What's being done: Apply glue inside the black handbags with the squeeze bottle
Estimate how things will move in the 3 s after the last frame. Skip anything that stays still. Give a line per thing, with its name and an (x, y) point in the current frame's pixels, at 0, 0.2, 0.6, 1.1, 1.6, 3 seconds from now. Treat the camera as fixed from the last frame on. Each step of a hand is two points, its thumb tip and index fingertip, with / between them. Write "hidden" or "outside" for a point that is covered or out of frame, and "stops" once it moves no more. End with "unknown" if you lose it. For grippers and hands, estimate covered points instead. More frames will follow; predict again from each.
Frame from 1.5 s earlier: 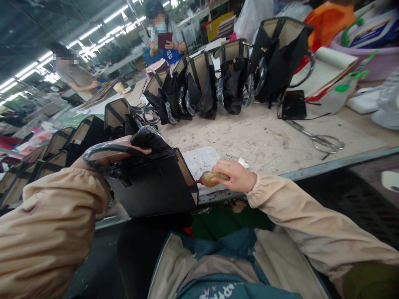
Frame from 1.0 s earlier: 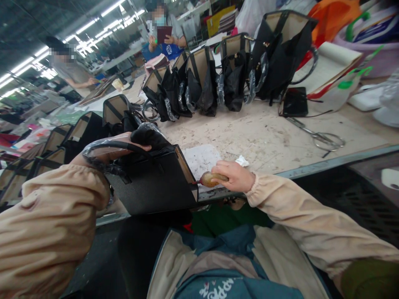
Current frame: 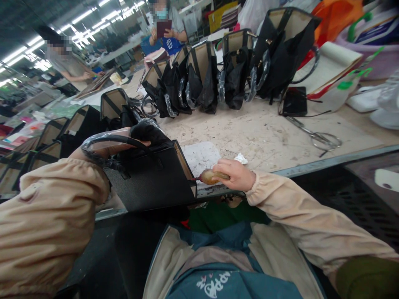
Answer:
black handbag with plastic-wrapped handles: (152, 176) (151, 176) (149, 168) (154, 173) (155, 174) (155, 178)
left hand: (152, 145)/(154, 139) (153, 145)/(151, 141) (147, 143)/(146, 139) (150, 150)/(143, 152) (151, 150)/(143, 152) (143, 163)/(139, 164)
right hand: (213, 178)/(213, 175) (212, 175)/(213, 172) (214, 169)/(216, 167) (210, 174)/(210, 171) stops

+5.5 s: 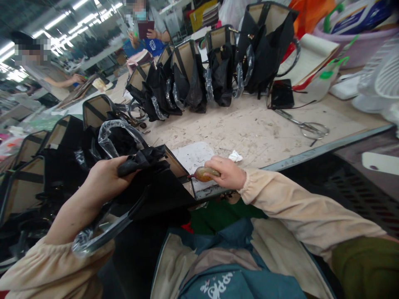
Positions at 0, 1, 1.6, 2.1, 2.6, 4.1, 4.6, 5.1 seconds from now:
black handbag with plastic-wrapped handles: (151, 185) (152, 185) (152, 185) (157, 185) (158, 184) (104, 145) (150, 164) (172, 165)
amber glue squeeze bottle with red nozzle: (204, 174) (206, 171) (207, 173) (204, 169) (204, 176) (252, 123) (244, 149) (205, 192)
left hand: (138, 169)/(135, 170) (138, 169)/(135, 170) (139, 169)/(134, 171) (141, 165)/(136, 167) (143, 163)/(138, 166) (88, 161)/(120, 148) (142, 174)/(151, 163) (165, 183)/(174, 175)
right hand: (205, 175)/(204, 172) (206, 168)/(206, 165) (206, 169)/(206, 166) (207, 173)/(207, 169) (205, 177)/(205, 173) (267, 111)/(254, 114) (252, 138)/(239, 138) (212, 174)/(196, 177)

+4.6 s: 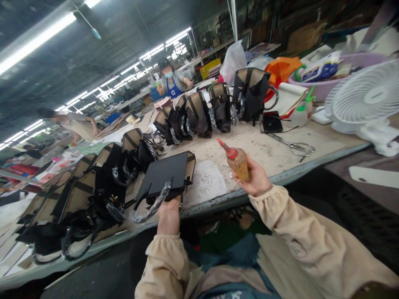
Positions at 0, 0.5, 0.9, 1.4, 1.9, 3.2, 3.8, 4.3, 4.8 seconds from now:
black handbag with plastic-wrapped handles: (167, 176) (184, 178) (183, 178) (178, 174) (175, 181) stops
amber glue squeeze bottle with red nozzle: (238, 164) (209, 199) (208, 195) (227, 183) (218, 188) (212, 194) stops
left hand: (161, 183)/(168, 175) (177, 193)/(184, 186) (187, 196)/(188, 190) (174, 194)/(174, 188) (169, 201)/(168, 191) stops
right hand: (243, 155)/(233, 155) (215, 184)/(202, 185) (214, 183)/(201, 183) (236, 171)/(222, 171) (225, 184)/(225, 180) (215, 189)/(216, 189) stops

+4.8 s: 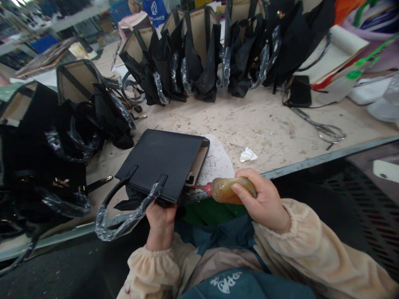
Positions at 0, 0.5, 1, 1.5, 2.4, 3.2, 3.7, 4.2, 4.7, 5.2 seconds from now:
black handbag with plastic-wrapped handles: (163, 164) (162, 164) (161, 164) (161, 165) (159, 165) (159, 164) (159, 165) (160, 165) (159, 163) (137, 171)
amber glue squeeze bottle with red nozzle: (229, 190) (229, 188) (230, 184) (230, 171) (231, 158) (235, 158) (232, 171) (234, 158) (231, 165) (231, 175)
left hand: (155, 187)/(155, 175) (156, 186)/(155, 175) (156, 186)/(155, 177) (156, 186)/(155, 175) (155, 186)/(154, 174) (153, 186)/(154, 175) (155, 186)/(155, 174) (156, 186)/(155, 174) (148, 187)/(148, 176) (111, 170)/(111, 159)
right hand: (234, 185)/(235, 184) (233, 179)/(233, 180) (235, 176)/(235, 177) (235, 166)/(235, 167) (236, 151)/(235, 151) (242, 150)/(240, 153) (238, 158)/(236, 163) (241, 150)/(240, 153) (238, 154)/(235, 156) (236, 164)/(233, 166)

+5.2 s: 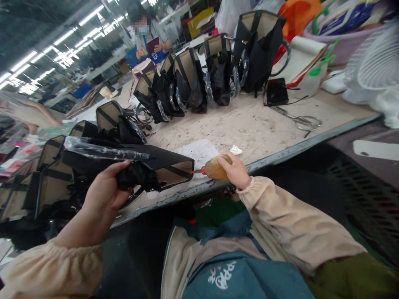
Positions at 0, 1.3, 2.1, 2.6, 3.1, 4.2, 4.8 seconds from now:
black handbag with plastic-wrapped handles: (147, 168) (179, 155) (182, 152) (183, 151) (185, 149) (188, 149) (188, 149)
amber glue squeeze bottle with red nozzle: (217, 168) (222, 175) (217, 179) (218, 178) (219, 176) (217, 180) (222, 173)
left hand: (131, 167)/(131, 160) (162, 136)/(162, 134) (164, 133)/(161, 130) (164, 130)/(162, 129) (167, 129)/(163, 126) (170, 127)/(167, 125) (174, 124)/(171, 122)
right hand: (219, 158)/(219, 160) (224, 167)/(224, 169) (219, 178)/(218, 176) (218, 182)/(219, 180) (219, 181)/(220, 179) (217, 182)/(218, 181) (223, 178)/(224, 177)

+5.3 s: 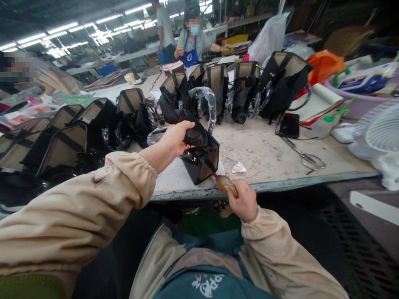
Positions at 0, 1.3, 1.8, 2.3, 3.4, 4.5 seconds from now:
black handbag with plastic-wrapped handles: (199, 154) (200, 153) (199, 154) (206, 152) stops
amber glue squeeze bottle with red nozzle: (225, 185) (227, 183) (234, 181) (229, 182) (229, 182) (233, 180)
left hand: (195, 125)/(193, 123) (198, 123)/(196, 123) (193, 125)/(191, 122) (205, 122)/(202, 120) stops
right hand: (226, 187)/(226, 185) (230, 185)/(230, 183) (238, 177)/(239, 176) (229, 187)/(230, 185) (231, 189)/(228, 188) (235, 189)/(231, 186)

